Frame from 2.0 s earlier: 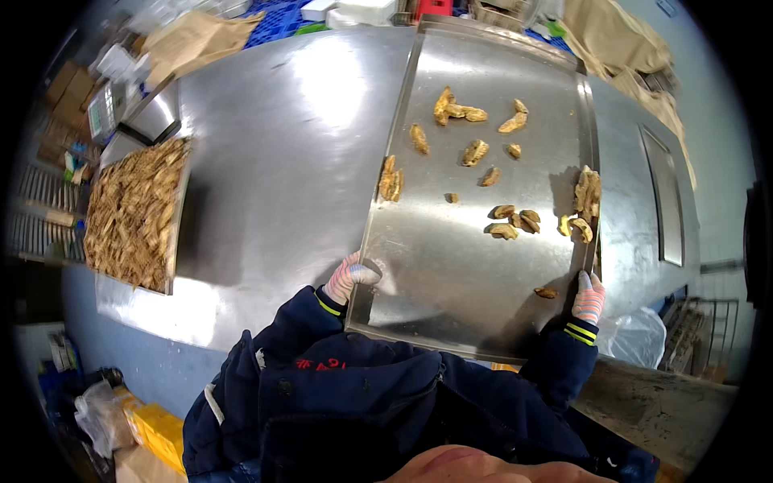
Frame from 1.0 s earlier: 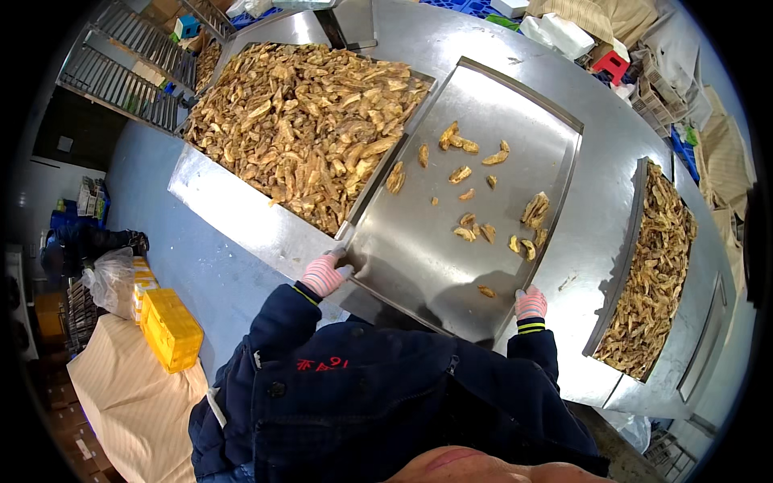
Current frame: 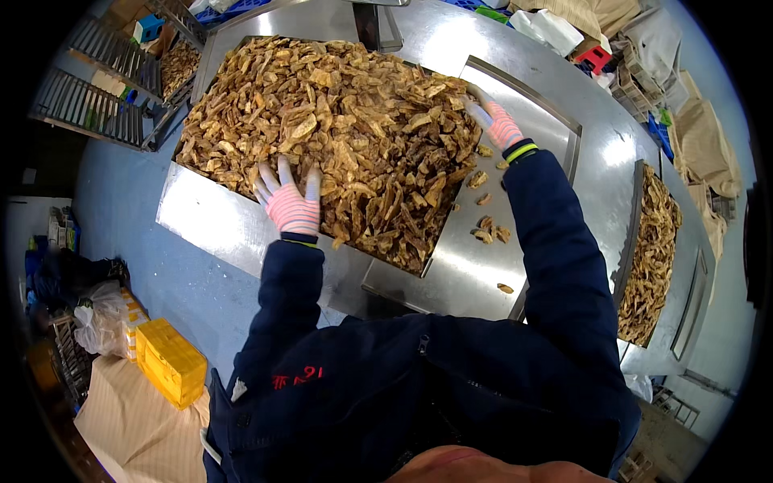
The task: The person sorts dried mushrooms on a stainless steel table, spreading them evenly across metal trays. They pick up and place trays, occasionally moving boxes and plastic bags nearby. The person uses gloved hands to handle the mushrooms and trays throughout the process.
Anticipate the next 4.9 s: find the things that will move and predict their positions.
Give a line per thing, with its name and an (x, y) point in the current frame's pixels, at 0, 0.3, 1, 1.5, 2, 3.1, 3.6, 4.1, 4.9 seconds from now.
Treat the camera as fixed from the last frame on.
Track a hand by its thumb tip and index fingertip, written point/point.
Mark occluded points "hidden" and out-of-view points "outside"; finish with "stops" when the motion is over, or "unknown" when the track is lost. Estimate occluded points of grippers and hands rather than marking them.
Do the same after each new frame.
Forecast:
bunch of dried mushroom slices: (386, 169) (387, 171) (489, 173) (425, 212) (398, 138) (501, 150) (503, 194) (488, 203) (388, 122)
left hand: (314, 175)/(281, 158) (340, 171)/(309, 155) (505, 198)/(507, 162) (294, 100)/(270, 85) (415, 186)/(399, 143) (505, 208)/(475, 139) (469, 244)/(473, 218) (450, 253)/(452, 231) (358, 175)/(345, 111)
right hand: (464, 105)/(468, 87) (424, 100)/(430, 82) (509, 124)/(500, 133) (348, 54)/(352, 33) (424, 134)/(410, 116) (519, 110)/(502, 113) (540, 161)/(533, 153) (515, 181)/(509, 173) (430, 113)/(448, 94)

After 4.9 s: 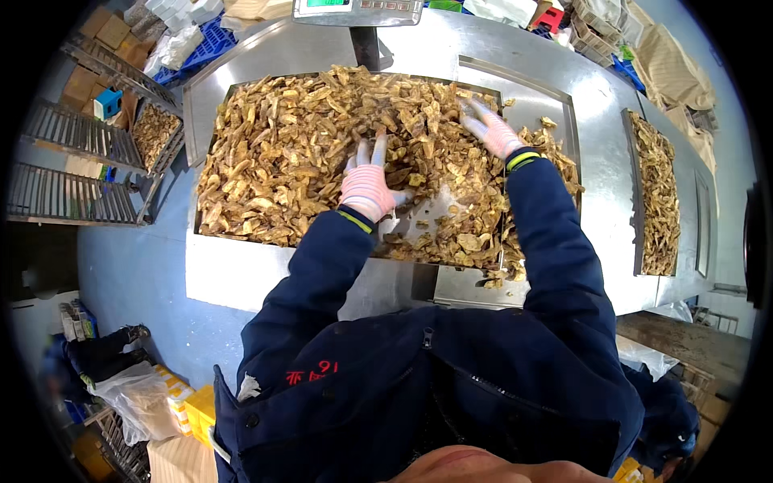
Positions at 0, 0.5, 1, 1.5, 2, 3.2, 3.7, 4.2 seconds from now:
bunch of dried mushroom slices: (423, 139) (428, 133) (546, 156) (537, 167) (438, 164) (544, 152) (536, 153) (434, 143)
left hand: (406, 196)/(376, 136) (444, 160)/(409, 112) (552, 183)/(542, 136) (410, 246)/(389, 188) (430, 206)/(418, 148) (529, 172)/(532, 144) (414, 215)/(399, 176) (440, 166)/(424, 137)
right hand: (459, 122)/(465, 99) (440, 131)/(433, 118) (559, 150)/(551, 137) (512, 213)/(511, 170) (453, 191)/(452, 148) (561, 154)/(553, 120) (486, 167)/(485, 135) (439, 157)/(438, 146)

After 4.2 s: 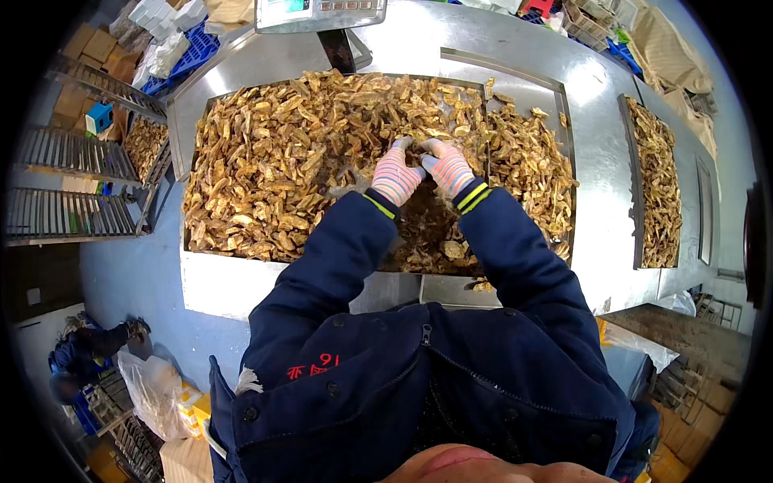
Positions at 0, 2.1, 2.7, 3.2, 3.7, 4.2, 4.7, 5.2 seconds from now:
left hand: (423, 169)/(405, 139) (291, 188)/(275, 146) (339, 204)/(349, 173) (245, 113)/(236, 96) (221, 160)/(212, 128) (233, 201)/(214, 179) (276, 188)/(268, 148) (369, 210)/(380, 167)
right hand: (421, 159)/(421, 148) (301, 109)/(309, 88) (403, 156)/(399, 132) (285, 98)/(294, 74) (297, 139)/(289, 113) (266, 167)/(254, 141) (329, 164)/(338, 132) (407, 199)/(411, 170)

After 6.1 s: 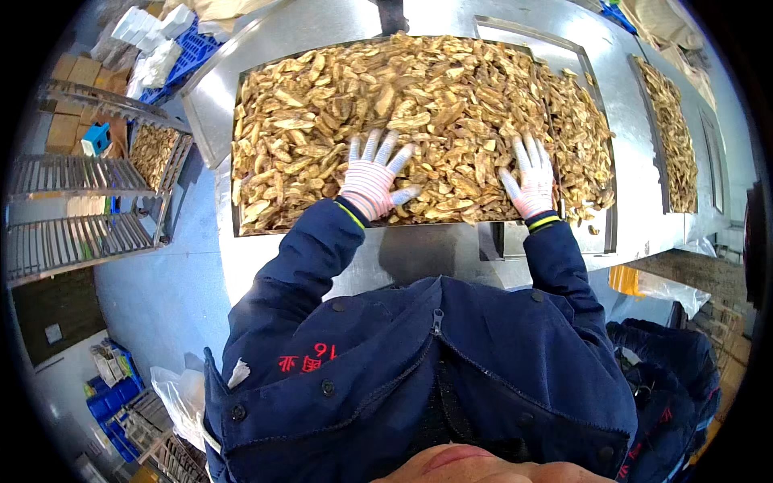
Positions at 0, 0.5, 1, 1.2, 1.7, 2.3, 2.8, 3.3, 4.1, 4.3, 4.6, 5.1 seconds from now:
metal tray full of dried mushrooms: (393, 133) (393, 133) (393, 133) (393, 133) (393, 133) (385, 150) (377, 135) (369, 129) (350, 130) (353, 117) (353, 126) (360, 147)
left hand: (414, 194)/(408, 148) (330, 148)/(308, 116) (298, 167)/(273, 137) (315, 154)/(295, 121) (368, 115)/(361, 83) (255, 228)/(271, 215) (247, 212)/(261, 194) (250, 216)/(261, 195) (240, 219)/(247, 197) (239, 218)/(246, 195) (242, 219)/(251, 199) (239, 225)/(250, 206)
right hand: (506, 172)/(519, 140) (463, 151)/(460, 113) (474, 98)/(478, 68) (469, 96)/(472, 66) (465, 97)/(463, 73) (547, 56)/(537, 68) (549, 73)/(550, 89) (553, 82)/(552, 85) (521, 69)/(509, 84) (517, 75)/(520, 79) (523, 77)/(514, 88) (525, 81)/(512, 95)

